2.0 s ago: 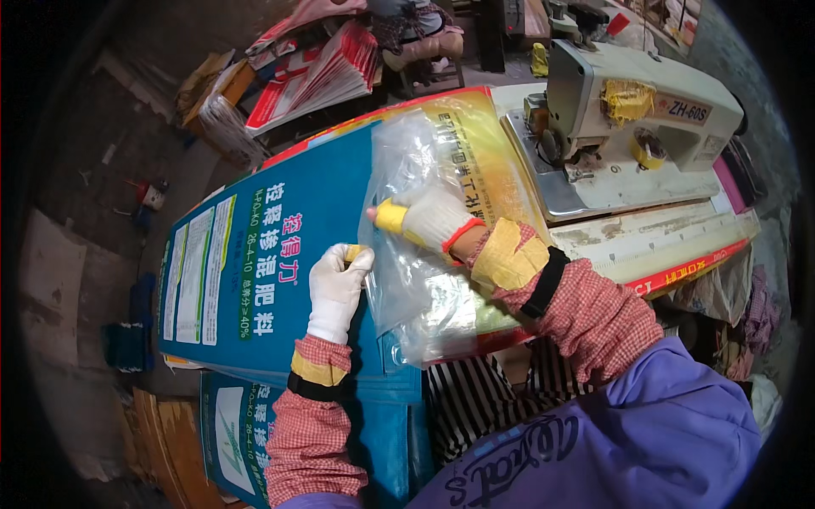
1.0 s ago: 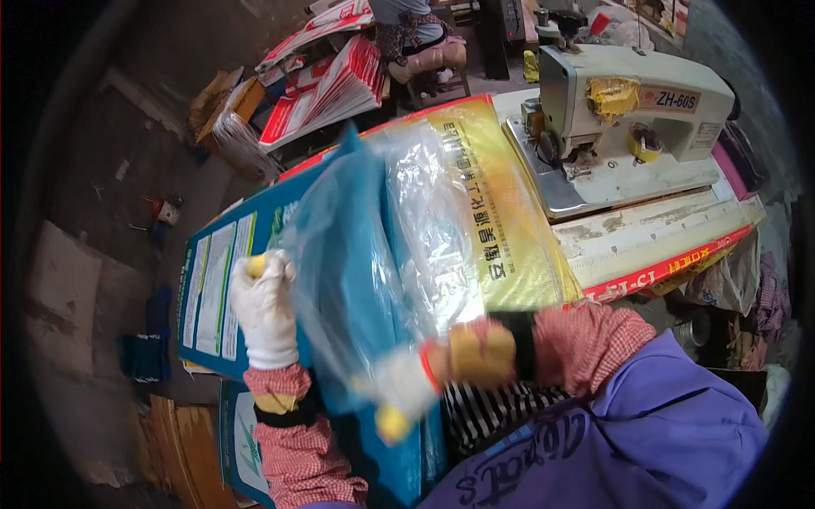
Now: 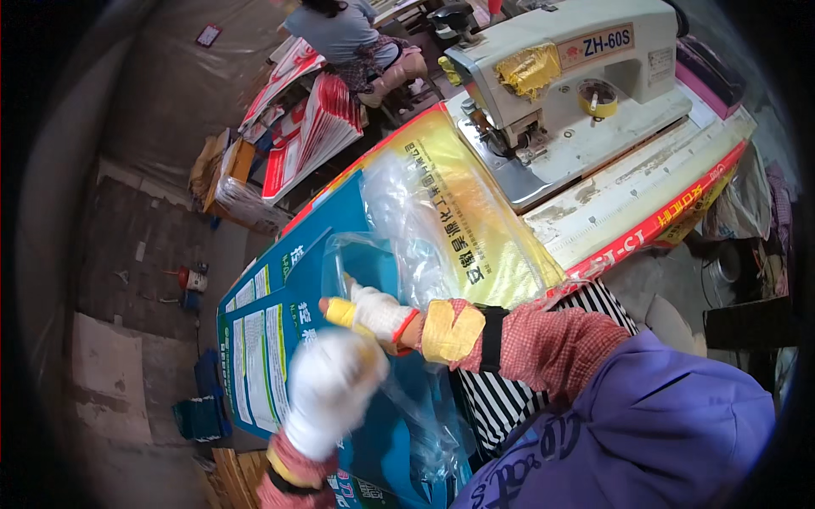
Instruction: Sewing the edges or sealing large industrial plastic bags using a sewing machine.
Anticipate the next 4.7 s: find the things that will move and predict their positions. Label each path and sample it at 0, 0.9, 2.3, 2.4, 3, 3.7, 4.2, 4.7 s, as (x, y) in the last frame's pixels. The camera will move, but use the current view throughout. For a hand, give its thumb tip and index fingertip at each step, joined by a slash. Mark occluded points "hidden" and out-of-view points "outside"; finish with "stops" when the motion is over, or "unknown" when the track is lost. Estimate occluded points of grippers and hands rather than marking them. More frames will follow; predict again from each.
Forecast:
teal fertilizer bag with clear liner: (306, 350) (322, 328) (333, 338) (334, 331) (431, 286) (435, 296) (487, 311) (506, 297)
left hand: (372, 369)/(365, 357) (290, 168)/(288, 170) (278, 195)/(276, 189) (274, 183)/(272, 177) (324, 102)/(322, 105) (347, 99)/(342, 98) (440, 143)/(437, 141) (455, 148)/(465, 136)
right hand: (322, 315)/(333, 297) (333, 345)/(335, 327) (355, 353)/(355, 330) (357, 362)/(352, 342) (565, 329)/(560, 322) (493, 283)/(496, 288) (559, 287)/(554, 278) (608, 300)/(595, 279)

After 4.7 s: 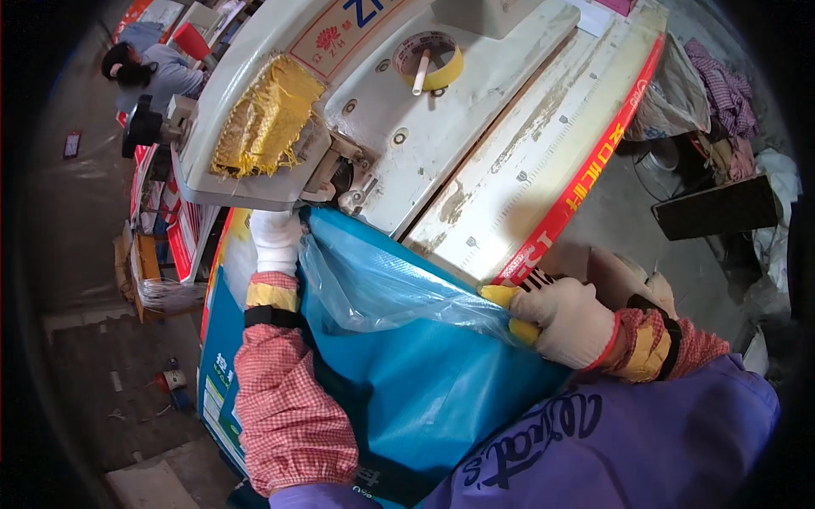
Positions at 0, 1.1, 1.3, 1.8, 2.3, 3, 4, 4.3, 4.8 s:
teal fertilizer bag with clear liner: (401, 369) (352, 362) (290, 294) (293, 304) (287, 353) (310, 369) (304, 299) (262, 336) (271, 349)
left hand: (289, 201)/(293, 182) (372, 287)/(366, 253) (473, 389)/(491, 325) (292, 383)/(313, 359) outside (493, 472)/(482, 473) (325, 394)/(277, 387) (415, 489)/(388, 486) (479, 476)/(462, 479)
right hand: (523, 328)/(501, 304) (398, 238)/(372, 238) (417, 236)/(391, 229) (384, 263)/(365, 248) (374, 283)/(364, 259) (393, 283)/(401, 253) (356, 282)/(358, 267) (369, 281)/(369, 261) (349, 285)/(350, 272)

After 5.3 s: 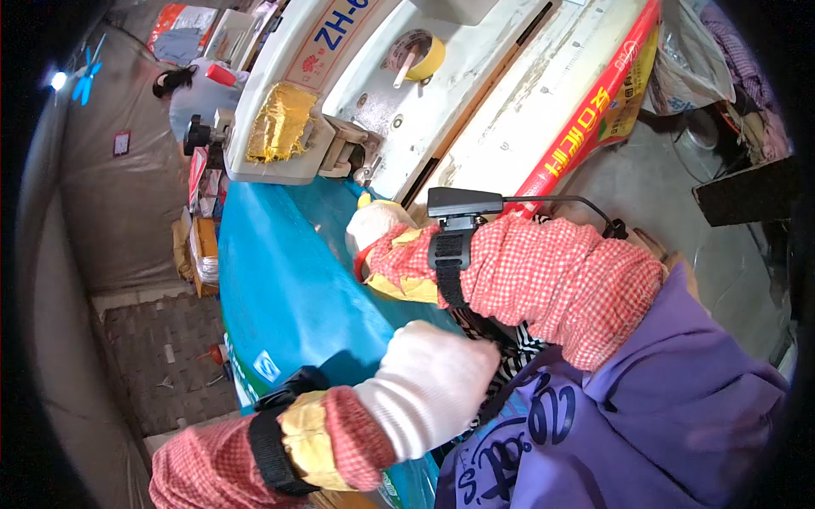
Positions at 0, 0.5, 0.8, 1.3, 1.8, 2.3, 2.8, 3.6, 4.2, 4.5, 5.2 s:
teal fertilizer bag with clear liner: (299, 280) (287, 244) (294, 281) (223, 264) (237, 332) (251, 356) (331, 362) (308, 430) (310, 434) (314, 436) (313, 445)
left hand: (466, 384)/(446, 377) (318, 346)/(300, 341) (458, 369)/(451, 367) (330, 223)/(328, 225) (206, 424)/(185, 428) (306, 368)/(299, 359) (325, 462)/(322, 460) (369, 464)/(373, 460) (395, 471)/(396, 465) (406, 468)/(412, 469) (365, 470)/(372, 472)
right hand: (366, 241)/(374, 235) (384, 231)/(396, 229) (394, 223)/(410, 218) (360, 246)/(348, 213) (328, 270)/(324, 266) (384, 272)/(363, 259) (350, 445)/(332, 439) (375, 310)/(340, 277) (428, 294)/(420, 268) (394, 359)/(378, 351) (340, 308)/(324, 295)

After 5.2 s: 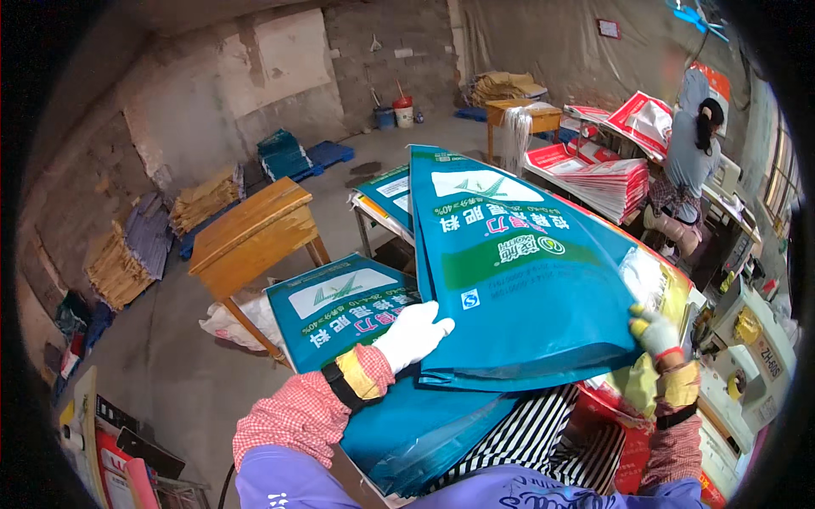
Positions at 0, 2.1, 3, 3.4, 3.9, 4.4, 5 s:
teal fertilizer bag with clear liner: (509, 267) (420, 352) stops
teal fertilizer bag with clear liner: (395, 197) (484, 244) (480, 242) (471, 260) (443, 277) (420, 292) (463, 250)
left hand: (452, 321)/(432, 324) (591, 308)/(586, 304) (553, 233)/(545, 237) (539, 241)/(532, 243) (486, 431)/(485, 427) (616, 298)/(614, 293) (669, 183)/(665, 178)
right hand: (636, 325)/(639, 309) (618, 289)/(605, 305) (610, 277)/(626, 267) (531, 339)/(526, 335) (627, 259)/(609, 262) (547, 309)/(547, 294) (536, 317)/(528, 292)

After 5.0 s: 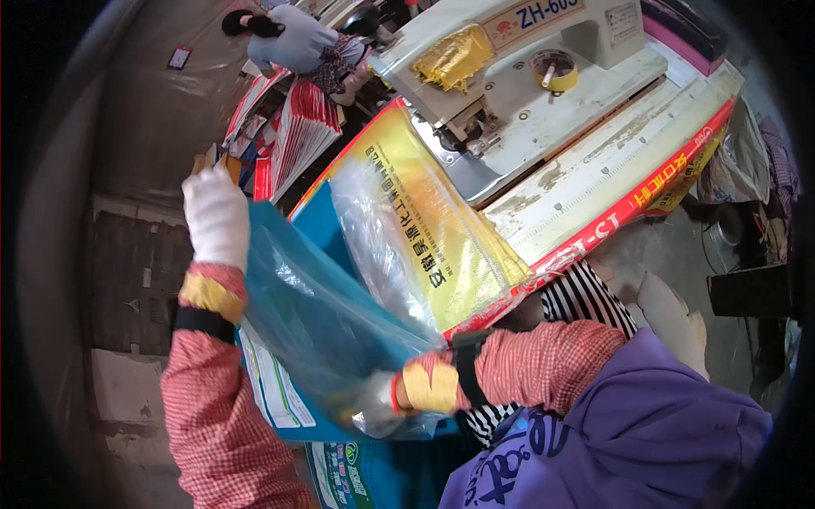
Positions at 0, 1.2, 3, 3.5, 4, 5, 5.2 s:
teal fertilizer bag with clear liner: (318, 337) (383, 314) (462, 301) (441, 283) (431, 270) (421, 222) (427, 218)
left hand: (229, 189)/(225, 190) (248, 146)/(249, 123) (424, 165)/(431, 157) (396, 129)/(392, 120) (473, 193)/(461, 174) (526, 406)/(502, 389) (523, 401)/(496, 382)
right hand: (343, 423)/(326, 402) (441, 313)/(449, 299) (586, 315)/(581, 304) (509, 239)/(532, 257) (463, 190)/(457, 190) (481, 296)/(476, 277) (470, 280)/(455, 255)

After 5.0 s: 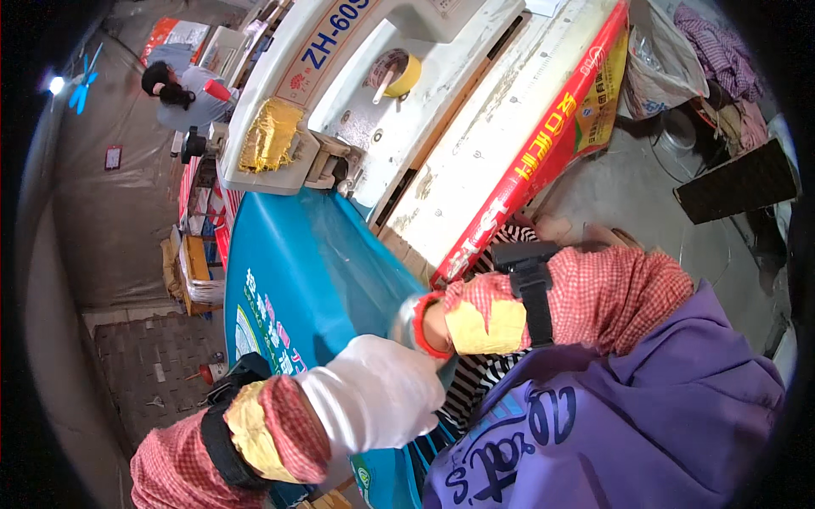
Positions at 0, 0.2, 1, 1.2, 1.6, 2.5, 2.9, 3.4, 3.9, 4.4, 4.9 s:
teal fertilizer bag with clear liner: (306, 286) (294, 292) (281, 282) (287, 259) (264, 266) (275, 261) (294, 288) (308, 285) (291, 294) (290, 297) (308, 310)
left hand: (430, 422)/(410, 409) (424, 419)/(402, 405) (393, 395)/(377, 391) (290, 343)/(259, 324) (392, 362)/(370, 357) (360, 392)/(339, 385) (423, 385)/(403, 383) (344, 295)/(337, 254) (348, 264)/(334, 246) (342, 214)/(325, 198) (363, 288)/(348, 293)
right hand: (395, 320)/(390, 303) (363, 320)/(346, 301) (355, 245)/(363, 235) (360, 231)/(370, 224) (354, 244)/(359, 232) (356, 248)/(361, 242) (373, 228)/(366, 212) (384, 254)/(387, 242) (385, 255)/(400, 242) (386, 243)/(399, 235) (459, 313)/(456, 295)

